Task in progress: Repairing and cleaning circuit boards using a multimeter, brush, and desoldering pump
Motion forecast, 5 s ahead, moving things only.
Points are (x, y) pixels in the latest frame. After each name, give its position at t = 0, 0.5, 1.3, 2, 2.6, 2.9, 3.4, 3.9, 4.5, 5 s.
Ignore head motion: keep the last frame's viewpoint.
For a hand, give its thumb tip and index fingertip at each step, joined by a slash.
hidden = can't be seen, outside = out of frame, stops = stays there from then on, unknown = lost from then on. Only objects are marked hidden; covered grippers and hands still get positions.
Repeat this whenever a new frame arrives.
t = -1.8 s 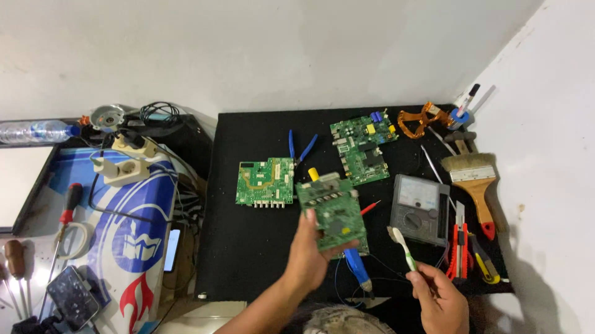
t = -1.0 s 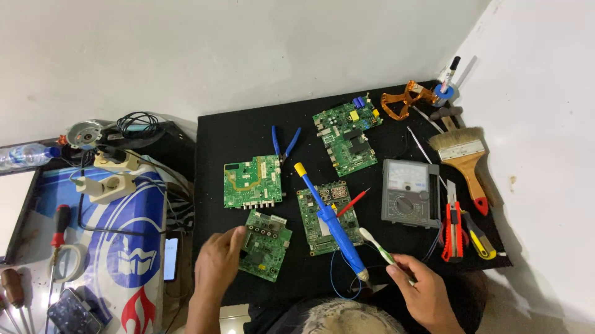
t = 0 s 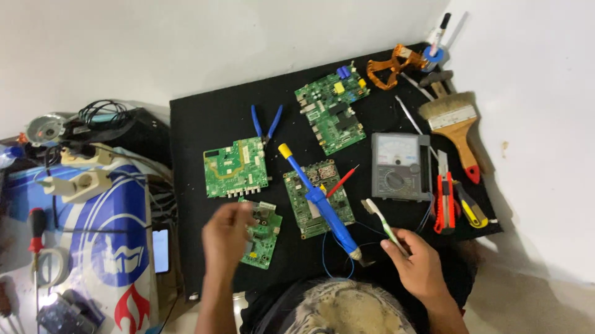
green circuit board with yellow tape: (235, 169) (235, 169) (235, 169) (236, 159) (356, 229) (353, 230) (343, 236) (341, 244) (338, 242) (361, 243)
green and white toothbrush: (385, 225) (397, 233) (402, 236) (401, 229) (443, 222) (442, 244) (419, 255) (418, 242) (416, 257) (394, 280)
left hand: (248, 206)/(253, 210) (320, 135)/(312, 127) (251, 144)/(237, 130) (210, 169)/(205, 155) (327, 249)/(339, 260) (290, 239)/(282, 204) (303, 233)/(316, 224) (318, 239)/(323, 229) (314, 238)/(317, 232) (336, 230)/(339, 223)
right hand: (385, 244)/(389, 236) (386, 241)/(387, 233) (387, 238)/(386, 234) (394, 239)/(390, 236) (408, 248)/(402, 236) (403, 259)/(395, 239) (430, 268)/(417, 245) (424, 255)/(418, 243) (417, 262)/(411, 253) (425, 269)/(424, 268)

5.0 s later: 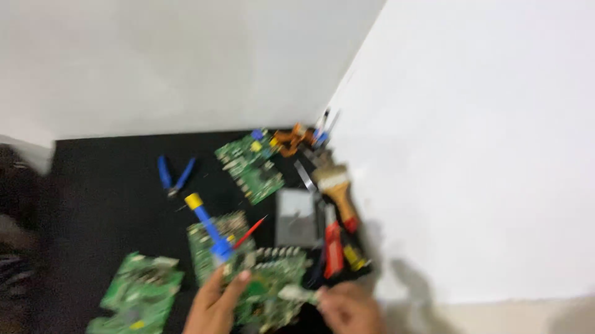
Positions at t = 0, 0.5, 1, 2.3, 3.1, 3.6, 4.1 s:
green circuit board with yellow tape: (270, 288) (262, 272) (256, 258) (219, 250) (234, 260) (258, 276) (263, 221)
green and white toothbrush: (302, 295) (307, 280) (311, 264) (366, 222) (347, 209) stops
red utility knife: (333, 243) (333, 243) (333, 243) (333, 243) (341, 229) (325, 280) (310, 280)

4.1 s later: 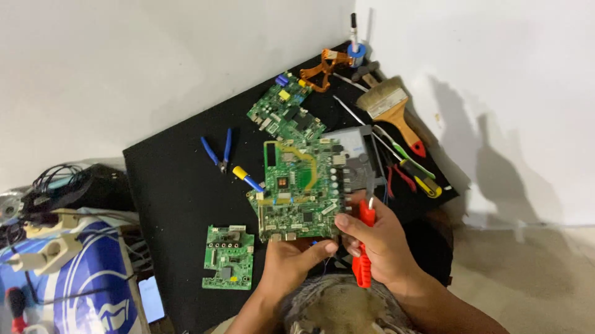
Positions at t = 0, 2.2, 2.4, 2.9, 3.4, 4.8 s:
green circuit board with yellow tape: (300, 190) (264, 205) (219, 208) (227, 227) (234, 214) (210, 234)
red utility knife: (364, 241) (362, 229) (362, 222) (363, 210) (363, 202) (375, 234)
blue desoldering pump with yellow cap: (254, 184) (254, 184) (254, 184) (289, 185) (284, 148) (268, 142)
left hand: (335, 243)/(333, 224) (314, 235)/(292, 219) (269, 227)/(260, 221) (264, 243)/(247, 279) (264, 235)/(247, 268) (245, 248)/(226, 282)
right hand: (339, 218)/(350, 210) (347, 229)/(350, 220) (333, 235)/(342, 222) (318, 230)/(326, 228) (302, 183)/(314, 185) (333, 245)/(325, 230)

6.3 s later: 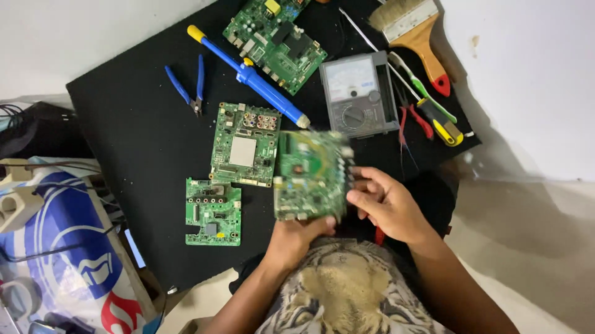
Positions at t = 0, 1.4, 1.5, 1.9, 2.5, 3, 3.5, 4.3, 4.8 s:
green circuit board with yellow tape: (312, 176) (307, 173) (302, 169) (308, 178) (303, 155) (305, 171) (307, 179) (306, 177) (284, 157)
blue desoldering pump with yellow cap: (253, 79) (253, 79) (253, 79) (239, 76) (200, 40) (155, 63) (153, 54) stops
green circuit board with white square heatsink: (244, 146) (244, 146) (244, 146) (244, 146) (244, 146) (244, 146) (247, 138) (221, 125) (192, 117)
blue-handled cutting pliers: (190, 86) (190, 86) (190, 86) (190, 86) (190, 86) (200, 76) (140, 97) stops
left hand: (340, 214)/(336, 219) (318, 208)/(313, 179) (315, 207)/(308, 176) (279, 141)/(292, 119) (232, 51)/(251, 20) (211, 88)/(186, 28) (271, 150)/(235, 96) (211, 119)/(189, 94) (195, 120)/(152, 101)
right hand: (351, 196)/(350, 175) (339, 183)/(342, 160) (334, 174)/(335, 156) (336, 172)/(335, 164) (331, 159)/(330, 153) (331, 169)/(332, 163) (335, 175)/(336, 162) (333, 174)/(337, 164) (318, 164)/(330, 138)

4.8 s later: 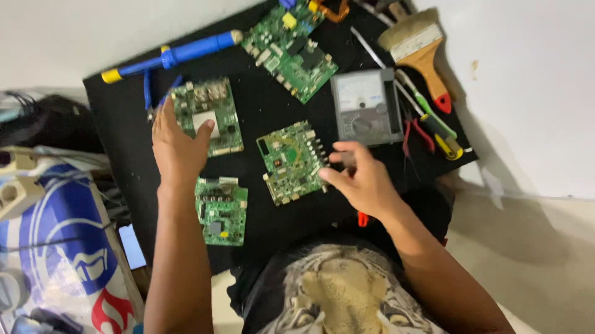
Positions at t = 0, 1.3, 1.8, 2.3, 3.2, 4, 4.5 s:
red utility knife: (363, 218) (364, 192) stops
left hand: (210, 122)/(171, 101) (328, 190)/(319, 181) stops
right hand: (327, 171)/(339, 148) (333, 182)/(339, 183) stops

